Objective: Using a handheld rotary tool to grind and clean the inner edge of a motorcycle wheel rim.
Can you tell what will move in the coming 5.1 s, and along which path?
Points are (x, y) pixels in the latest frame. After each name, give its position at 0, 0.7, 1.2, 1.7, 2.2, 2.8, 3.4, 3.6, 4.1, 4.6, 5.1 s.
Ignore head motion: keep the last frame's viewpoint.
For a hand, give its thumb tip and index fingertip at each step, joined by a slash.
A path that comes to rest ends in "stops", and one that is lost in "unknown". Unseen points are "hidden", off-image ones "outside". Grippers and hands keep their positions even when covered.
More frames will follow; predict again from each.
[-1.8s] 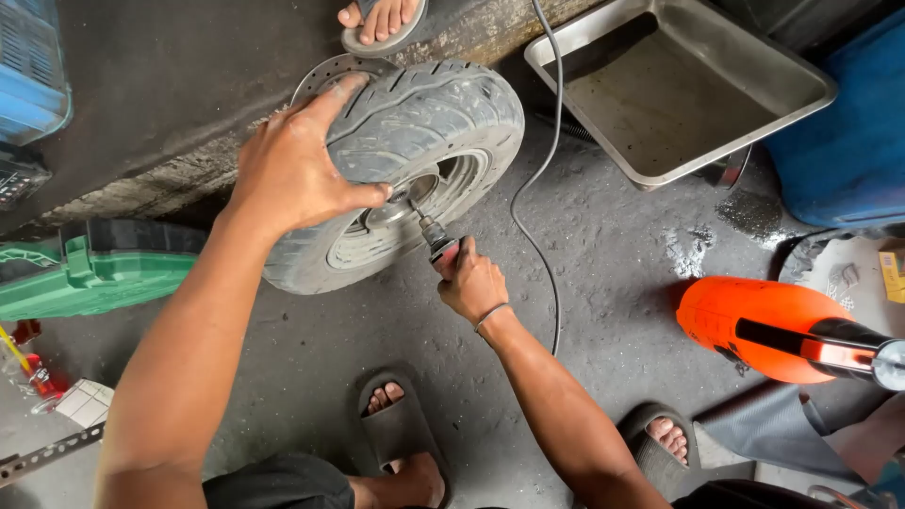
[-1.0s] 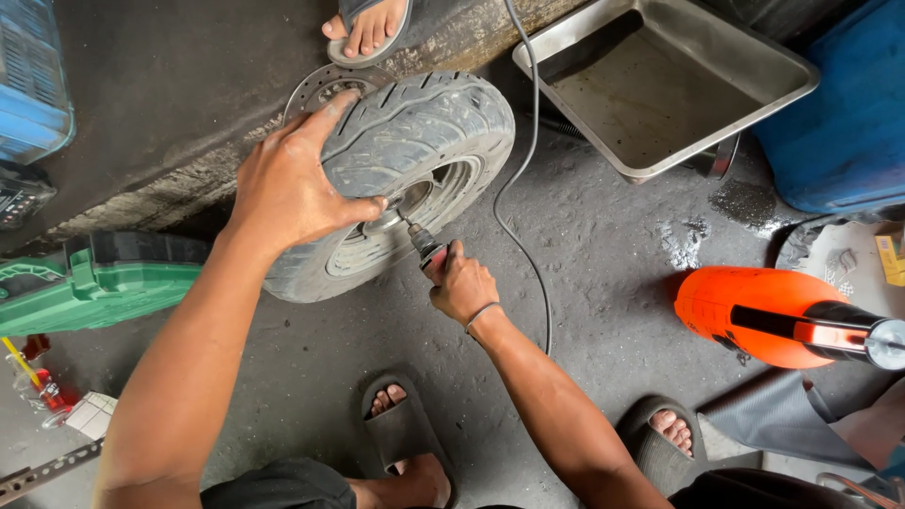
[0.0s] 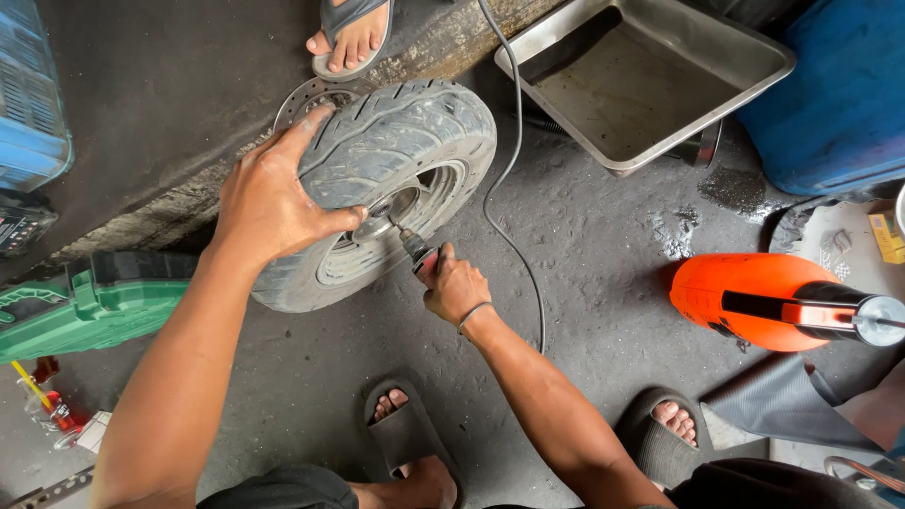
right hand: (436, 290)/(448, 263) (433, 286)/(443, 265) (435, 284)/(446, 262) (423, 301)/(434, 270) (428, 294)/(435, 269) (426, 298)/(434, 269) (428, 295)/(436, 268) (423, 300)/(431, 274) (423, 302)/(432, 274) (428, 296)/(437, 269) (434, 293)/(442, 262)

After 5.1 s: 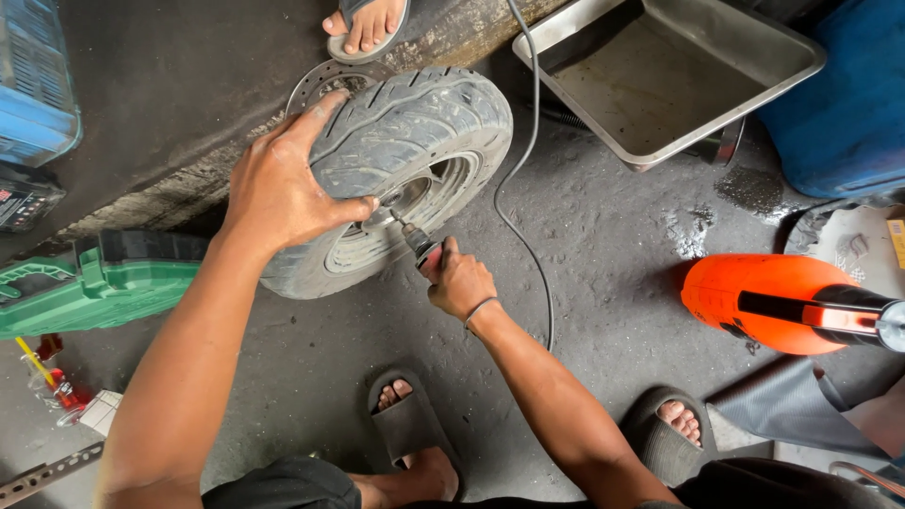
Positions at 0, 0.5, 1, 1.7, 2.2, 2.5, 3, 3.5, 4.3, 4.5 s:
red and black corded rotary tool: (428, 256) (421, 262) (413, 265) (473, 270) stops
motorcycle wheel with grey tire: (389, 182) (390, 182) (389, 181) (362, 172) stops
left hand: (360, 211)/(344, 95) (363, 209)/(345, 94) (362, 208)/(344, 90) (396, 245)/(395, 231) (403, 263)/(371, 210) (407, 265)/(375, 215) (394, 194)/(361, 96) (368, 168)/(375, 142) (398, 259)/(376, 211) (394, 262)/(369, 214)
right hand: (441, 285)/(450, 254) (433, 290)/(443, 260) (424, 298)/(434, 265) (470, 302)/(483, 275) (475, 302)/(488, 270) (475, 300)/(486, 269) (482, 298)/(490, 273) (473, 308)/(484, 278) (477, 302)/(487, 271) (475, 301)/(485, 270)

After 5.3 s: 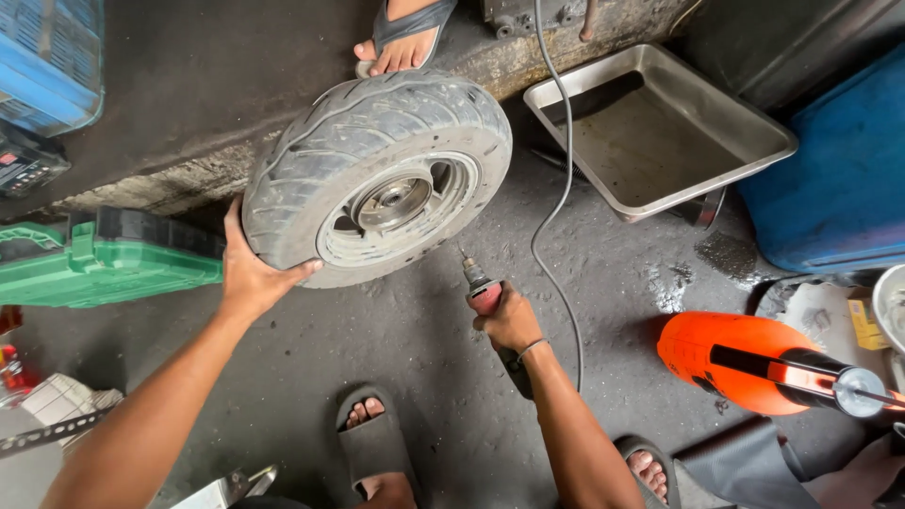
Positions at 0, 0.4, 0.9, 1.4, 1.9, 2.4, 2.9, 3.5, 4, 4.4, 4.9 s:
red and black corded rotary tool: (484, 294) (464, 296) (443, 268) (442, 264) (451, 254) (439, 265) (443, 262) (458, 254) stops
motorcycle wheel with grey tire: (378, 178) (372, 177) (387, 187) (389, 189) (392, 191) (395, 189) (401, 184) (407, 185) stops
left hand: (320, 265)/(242, 193) (342, 196)/(304, 99) (361, 213)/(328, 115) (360, 216)/(328, 124) (364, 217)/(330, 125) (366, 216)/(334, 123) (389, 198)/(355, 102) (393, 198)/(362, 102) (392, 205)/(362, 108) (390, 209)/(361, 113) (385, 211)/(354, 117)
right hand: (476, 326)/(492, 299) (463, 325)/(480, 294) (448, 297)/(461, 274) (450, 290)/(462, 268) (461, 282)/(472, 262) (450, 291)/(460, 272) (453, 288)/(463, 269) (468, 279)/(479, 263) stops

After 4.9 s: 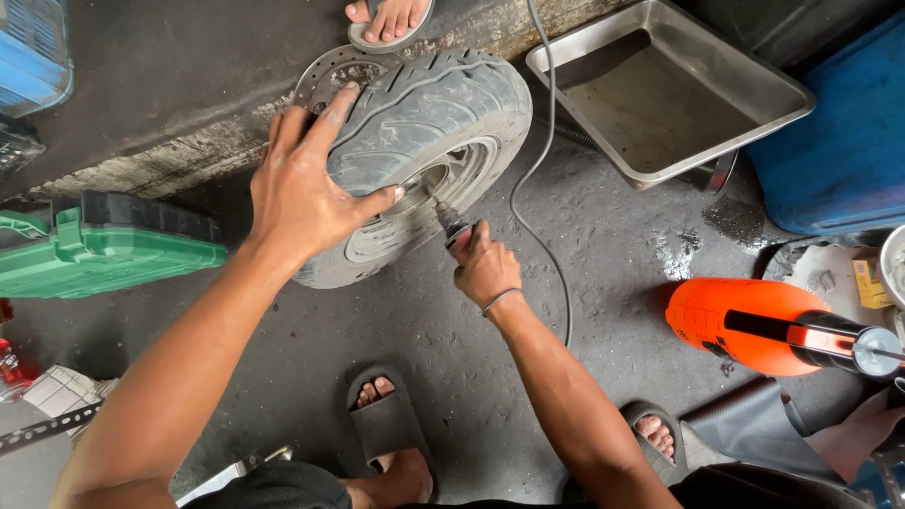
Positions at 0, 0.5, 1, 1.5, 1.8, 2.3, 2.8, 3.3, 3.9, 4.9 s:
red and black corded rotary tool: (460, 238) (462, 234) (463, 232) (463, 232) (445, 249) (454, 242) (453, 243) (428, 261) (429, 258) (455, 240)
right hand: (471, 261)/(480, 243) (473, 258)/(481, 242) (474, 257)/(483, 238) (474, 257)/(484, 239) (454, 266)/(465, 253) (464, 257)/(473, 247) (464, 272)/(473, 250) (437, 294)/(447, 261) (438, 291)/(447, 260) (469, 256)/(476, 247)

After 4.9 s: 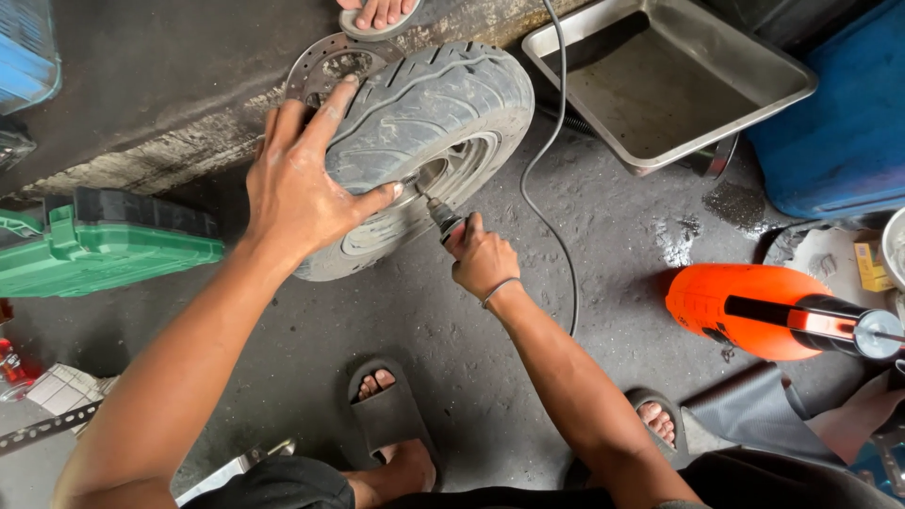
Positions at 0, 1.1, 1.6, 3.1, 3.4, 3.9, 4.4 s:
red and black corded rotary tool: (452, 230) (463, 225) (453, 237) (448, 243) (454, 240) (445, 246) (437, 249)
left hand: (386, 190)/(349, 83) (399, 189)/(364, 79) (401, 189)/(366, 78) (408, 187)/(373, 72) (397, 192)/(360, 79) (393, 194)/(362, 81) (389, 196)/(355, 89)
right hand: (467, 247)/(474, 237) (471, 244)/(484, 234) (465, 256)/(475, 243) (458, 267)/(466, 248) (462, 267)/(474, 247) (455, 278)/(466, 248) (448, 281)/(455, 251)

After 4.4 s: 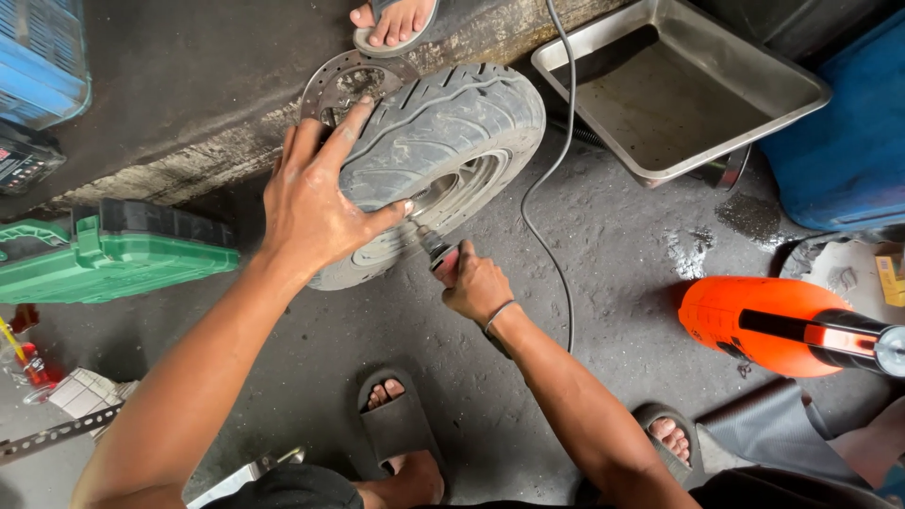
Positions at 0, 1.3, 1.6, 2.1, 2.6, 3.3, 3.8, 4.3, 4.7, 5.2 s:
red and black corded rotary tool: (444, 259) (444, 259) (439, 261) (437, 261) (459, 248) (465, 246) stops
left hand: (397, 207)/(365, 104) (396, 210)/(369, 105) (397, 211)/(370, 105) (396, 207)/(370, 106) (405, 204)/(378, 102) (409, 202)/(381, 98) (410, 198)/(385, 93) (409, 197)/(383, 90) (409, 197)/(381, 91) (407, 202)/(378, 98)
right hand: (455, 290)/(462, 260) (454, 288)/(463, 257) (451, 290)/(460, 261) (448, 290)/(457, 259) (467, 267)/(479, 252) (474, 268)/(480, 252) (476, 261)/(486, 252) (474, 268)/(485, 248) (479, 267)/(490, 248) (471, 274)/(486, 249)

